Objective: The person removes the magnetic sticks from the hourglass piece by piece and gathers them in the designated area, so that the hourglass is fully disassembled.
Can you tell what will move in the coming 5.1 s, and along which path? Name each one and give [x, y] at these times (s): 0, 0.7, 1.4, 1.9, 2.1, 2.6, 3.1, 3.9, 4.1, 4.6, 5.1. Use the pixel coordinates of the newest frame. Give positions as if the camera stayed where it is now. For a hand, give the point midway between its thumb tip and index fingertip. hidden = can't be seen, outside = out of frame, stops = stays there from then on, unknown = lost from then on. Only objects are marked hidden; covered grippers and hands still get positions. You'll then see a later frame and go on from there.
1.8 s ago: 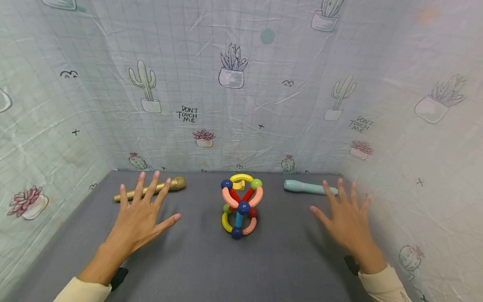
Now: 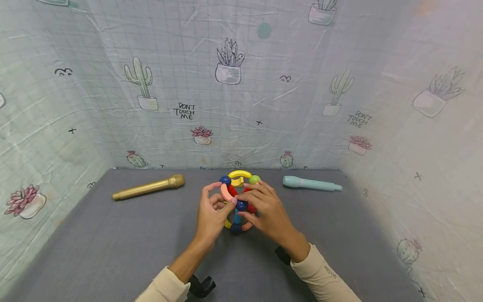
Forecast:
pink curved magnetic stick: [227, 195] [215, 197] [204, 198] [168, 209] [152, 215] [120, 228] stops
left hand: [227, 191] [214, 195] [204, 200] [167, 209] [151, 216] [119, 229] [123, 221] [240, 207] [244, 206] [243, 206] [240, 204]
right hand: [237, 209] [236, 208] [236, 208] [236, 208] [236, 208] [245, 204] stops

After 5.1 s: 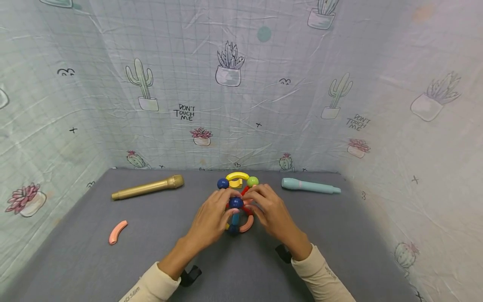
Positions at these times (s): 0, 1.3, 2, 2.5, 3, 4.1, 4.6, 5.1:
dark blue magnetic ball: [235, 203] [175, 190] [173, 195] stops
short lime green magnetic stick: hidden [238, 204] [238, 204] [238, 204] [238, 204] [239, 209] [253, 212] [291, 211]
left hand: [239, 205] [176, 188] [174, 194] [205, 179] [229, 178] stops
right hand: [243, 205] [243, 205] [242, 207] [242, 208] [243, 206] [235, 212] [252, 209] [291, 206]

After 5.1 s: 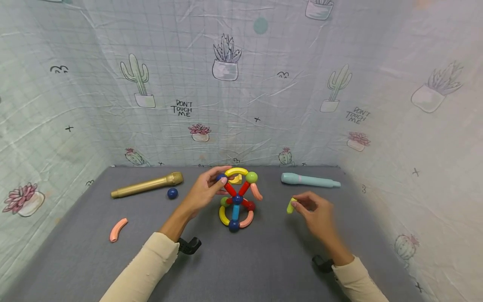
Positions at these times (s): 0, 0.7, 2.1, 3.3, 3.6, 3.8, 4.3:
short lime green magnetic stick: [291, 206] [319, 214] [322, 218] stops
pink curved magnetic stick: [256, 192] [256, 192] [256, 192] [255, 190] [255, 190] [253, 191] [245, 198]
left hand: [227, 173] [228, 173] [227, 172] [251, 190] [253, 188] [253, 189] [246, 195]
right hand: [291, 201] [320, 207] [251, 169] [246, 164] stops

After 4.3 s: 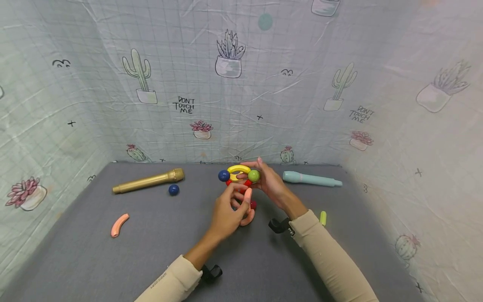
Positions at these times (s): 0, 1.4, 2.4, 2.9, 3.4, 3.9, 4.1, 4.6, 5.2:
pink curved magnetic stick: [248, 197] [141, 214] [141, 226] stops
dark blue magnetic ball: [224, 175] [224, 175] [224, 175] [224, 177] [224, 178] [214, 175] [200, 175] [160, 183] [156, 192]
left hand: [247, 194] [141, 213] [197, 182] [225, 178] [224, 179] [214, 176] [199, 176] [160, 184] [155, 193]
right hand: [247, 162] [244, 165] [231, 168] stops

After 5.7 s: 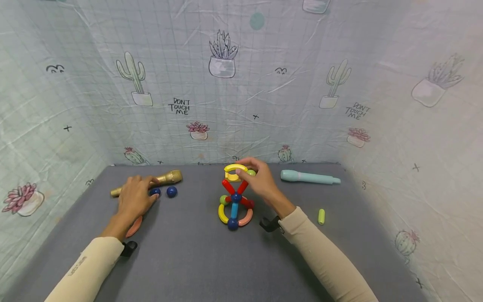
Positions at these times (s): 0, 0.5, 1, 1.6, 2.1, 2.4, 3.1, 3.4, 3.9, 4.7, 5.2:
yellow curved magnetic stick: [236, 167] [236, 167] [236, 171] [231, 167] [200, 175] [178, 195] [142, 224] [142, 225] [140, 229] stops
left hand: [156, 190] [195, 178] [231, 171] [229, 169] [200, 177] [177, 196] [141, 225] [143, 225] [187, 205] [238, 190] [238, 189]
right hand: [234, 168] [240, 171] [240, 173] [240, 174] [241, 175] [242, 175] [242, 176] [242, 176] [244, 175] [243, 175] [239, 176]

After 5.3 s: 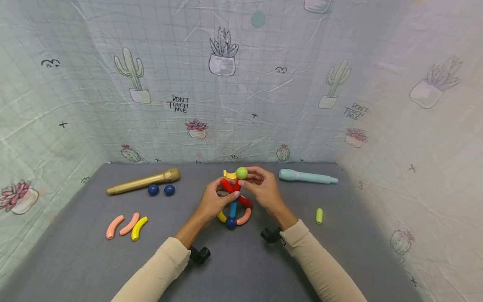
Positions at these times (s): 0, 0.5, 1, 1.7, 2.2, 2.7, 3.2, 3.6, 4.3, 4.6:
lime green magnetic ball: [241, 173] [241, 173] [238, 170] [171, 176] [136, 190] [135, 194] stops
short red magnetic stick: [237, 185] [237, 187] [238, 187] [239, 183] [238, 184] [238, 184] [239, 183] [238, 184] [258, 186] [280, 191]
left hand: [235, 187] [238, 173] [236, 170] [169, 177] [135, 191] [134, 193] [183, 185] [226, 191] [235, 192] [235, 193]
right hand: [238, 176] [238, 176] [238, 175] [236, 182] [234, 187] [234, 188] [234, 188] [234, 187] [255, 188] [278, 193]

